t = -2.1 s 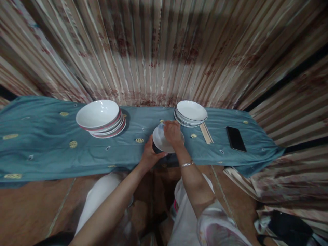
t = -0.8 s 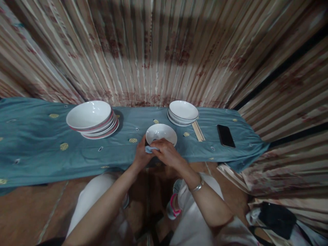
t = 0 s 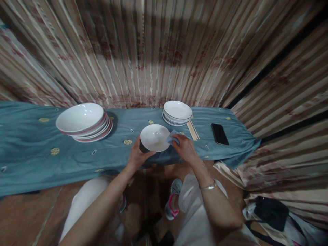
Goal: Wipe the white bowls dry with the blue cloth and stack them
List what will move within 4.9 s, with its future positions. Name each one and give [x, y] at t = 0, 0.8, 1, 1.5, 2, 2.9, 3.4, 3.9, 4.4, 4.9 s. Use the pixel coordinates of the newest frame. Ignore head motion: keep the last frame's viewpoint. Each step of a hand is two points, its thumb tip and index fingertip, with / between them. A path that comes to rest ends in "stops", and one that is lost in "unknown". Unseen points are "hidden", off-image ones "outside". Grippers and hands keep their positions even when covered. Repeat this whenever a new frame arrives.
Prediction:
white bowl: [155, 138] [163, 138] [171, 138] [185, 139] stops
light blue cloth: [173, 139] [182, 155] [189, 155] [201, 155] [204, 154] [182, 153] [152, 146] [140, 144] [132, 140] [125, 143]
left hand: [155, 151]/[144, 135] [161, 150]/[150, 134] [168, 151]/[158, 134] [180, 154]/[172, 137] [182, 157]/[174, 140] [169, 146]/[166, 142] [150, 146]/[148, 142] [136, 141]/[134, 141] [126, 136]/[120, 132] [115, 137]/[110, 133]
right hand: [174, 142]/[169, 139] [179, 143]/[174, 140] [188, 143]/[183, 140] [201, 143]/[196, 140] [202, 141]/[198, 139] [185, 140]/[180, 137] [153, 146]/[154, 131] [149, 137]/[149, 133] [142, 137]/[145, 122] [131, 141]/[132, 142]

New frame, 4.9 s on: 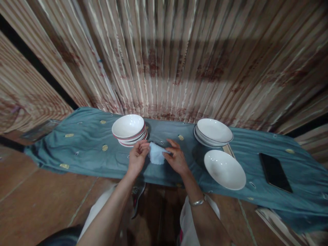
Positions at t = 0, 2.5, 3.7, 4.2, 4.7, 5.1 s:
white bowl with red flower pattern: [128, 126] [156, 133] [166, 151] [168, 153] stops
light blue cloth: [157, 154] [169, 167] [169, 151] [166, 157] [159, 155] [160, 147]
left hand: [151, 147]/[147, 142] [149, 146]/[137, 131] [157, 154]/[159, 145] [156, 147]/[157, 143] stops
right hand: [162, 152]/[163, 154] [173, 159]/[172, 138] [174, 156]/[169, 153] [168, 165]/[161, 166] [161, 164]/[149, 158] [162, 160]/[153, 147]

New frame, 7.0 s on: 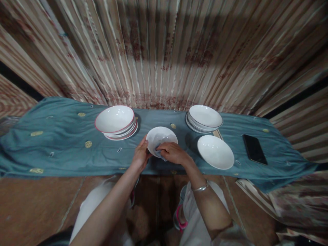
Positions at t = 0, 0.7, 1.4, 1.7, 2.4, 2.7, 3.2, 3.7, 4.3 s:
light blue cloth: [161, 151] [152, 143] [159, 135] [162, 135] [167, 140] [168, 144] [162, 154] [153, 147] [155, 134]
right hand: [161, 151]/[155, 153] [154, 146]/[146, 140] [162, 139]/[155, 134] [164, 139]/[159, 135] [170, 143]/[169, 146] [169, 144]/[169, 148] [162, 149]/[155, 152] [156, 146]/[144, 142] [159, 139]/[153, 129]

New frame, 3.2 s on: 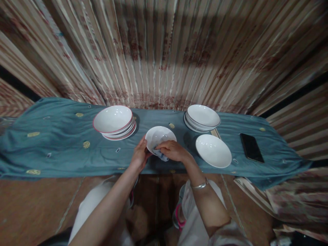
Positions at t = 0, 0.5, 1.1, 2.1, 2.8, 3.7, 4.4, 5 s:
light blue cloth: [160, 154] [151, 147] [153, 134] [168, 141] [158, 145] [151, 146] [167, 163] [177, 147]
right hand: [160, 148]/[154, 151] [154, 145]/[142, 142] [158, 139]/[151, 129] [170, 143]/[169, 142] [161, 148]/[157, 145] [151, 148]/[145, 141] [165, 158]/[155, 157] [179, 143]/[173, 137]

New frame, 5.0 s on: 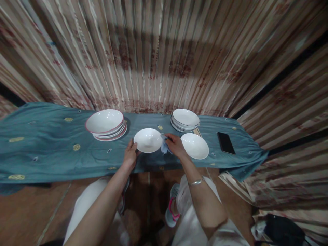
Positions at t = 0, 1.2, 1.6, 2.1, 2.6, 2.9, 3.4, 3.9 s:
light blue cloth: [165, 145] [161, 145] [159, 139] [163, 132] [149, 126] [151, 125] [157, 131] [156, 139]
left hand: [138, 141]/[135, 137] [154, 149]/[157, 150] [149, 141]/[151, 142] [144, 136]/[145, 137] [143, 136]/[145, 136] [142, 135]/[144, 135] [139, 136]/[143, 135] [136, 140]/[140, 136]
right hand: [166, 141]/[161, 137] [164, 143]/[159, 139] [162, 139]/[159, 132] [166, 134]/[165, 123] [146, 138]/[142, 130] [150, 133]/[146, 127] [159, 131]/[154, 129] [157, 138]/[154, 134]

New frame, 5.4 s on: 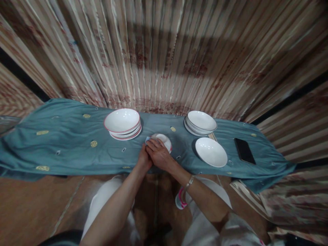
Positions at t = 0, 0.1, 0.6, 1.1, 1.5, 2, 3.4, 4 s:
light blue cloth: [148, 139] [147, 139] [148, 139] [148, 139] [154, 134] [161, 135] [168, 153] [164, 155]
right hand: [148, 152]/[144, 148] [146, 151]/[144, 148] [147, 143]/[147, 143] [149, 136]/[150, 137] [155, 131]/[154, 135] [163, 130]/[160, 135] [171, 152]/[171, 144] [163, 162]/[164, 150]

